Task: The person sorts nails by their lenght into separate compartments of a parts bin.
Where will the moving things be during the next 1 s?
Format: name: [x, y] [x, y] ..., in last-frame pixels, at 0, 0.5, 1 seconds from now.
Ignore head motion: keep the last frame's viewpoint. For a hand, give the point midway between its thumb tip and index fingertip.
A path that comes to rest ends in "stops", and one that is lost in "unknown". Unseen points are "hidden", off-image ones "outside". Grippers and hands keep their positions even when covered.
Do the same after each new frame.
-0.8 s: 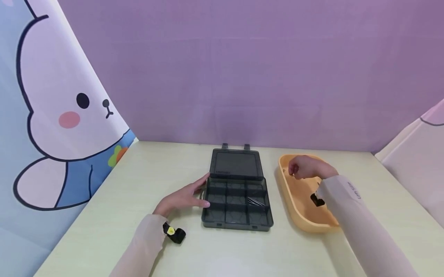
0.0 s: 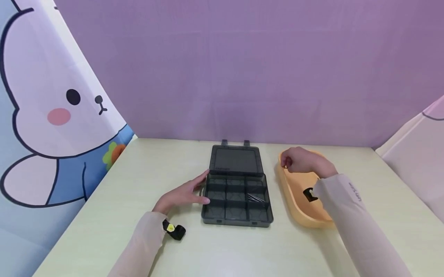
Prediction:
short metal nail: [285, 168] [274, 168] hidden
right hand: [287, 167] [274, 169] unknown

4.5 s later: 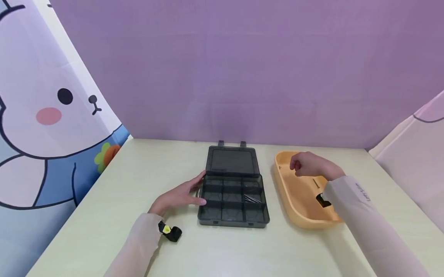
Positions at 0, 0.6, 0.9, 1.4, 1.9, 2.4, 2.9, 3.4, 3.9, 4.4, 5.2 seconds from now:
right hand: [293, 173] [301, 178] [303, 180] [305, 182] [302, 182] [294, 181] [292, 180] [304, 182] [306, 182] [309, 183] [306, 186]

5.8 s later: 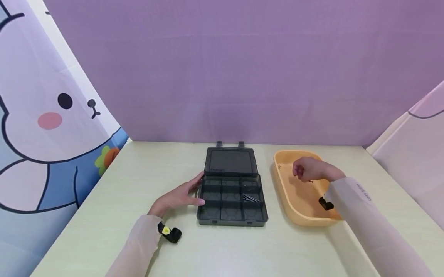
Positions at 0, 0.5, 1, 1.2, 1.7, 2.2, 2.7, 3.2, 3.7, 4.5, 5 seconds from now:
short metal nail: [309, 181] [298, 176] [282, 173] [276, 173] [262, 176] [255, 180] [255, 180] hidden hidden hidden hidden
right hand: [300, 178] [288, 173] [273, 169] [266, 170] [253, 173] [247, 177] [247, 177] [255, 173] [275, 172] [289, 172] [290, 170]

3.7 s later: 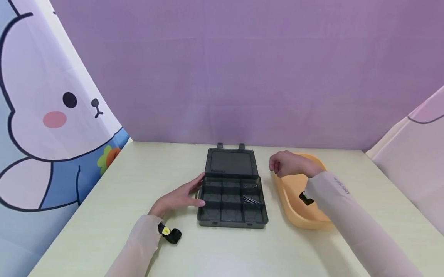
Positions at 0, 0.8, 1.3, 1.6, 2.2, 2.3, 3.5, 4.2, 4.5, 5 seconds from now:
right hand: [275, 173] [290, 174] [290, 172] [286, 172] [280, 178] [280, 178] [283, 182] [285, 178] [284, 176] [285, 173]

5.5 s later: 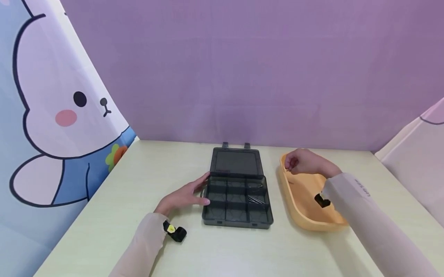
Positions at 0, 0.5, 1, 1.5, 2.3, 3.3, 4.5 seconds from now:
short metal nail: [287, 171] [283, 170] [274, 174] [263, 177] [259, 181] hidden hidden
right hand: [289, 171] [284, 172] [275, 174] [263, 176] [257, 178] [261, 175] unknown

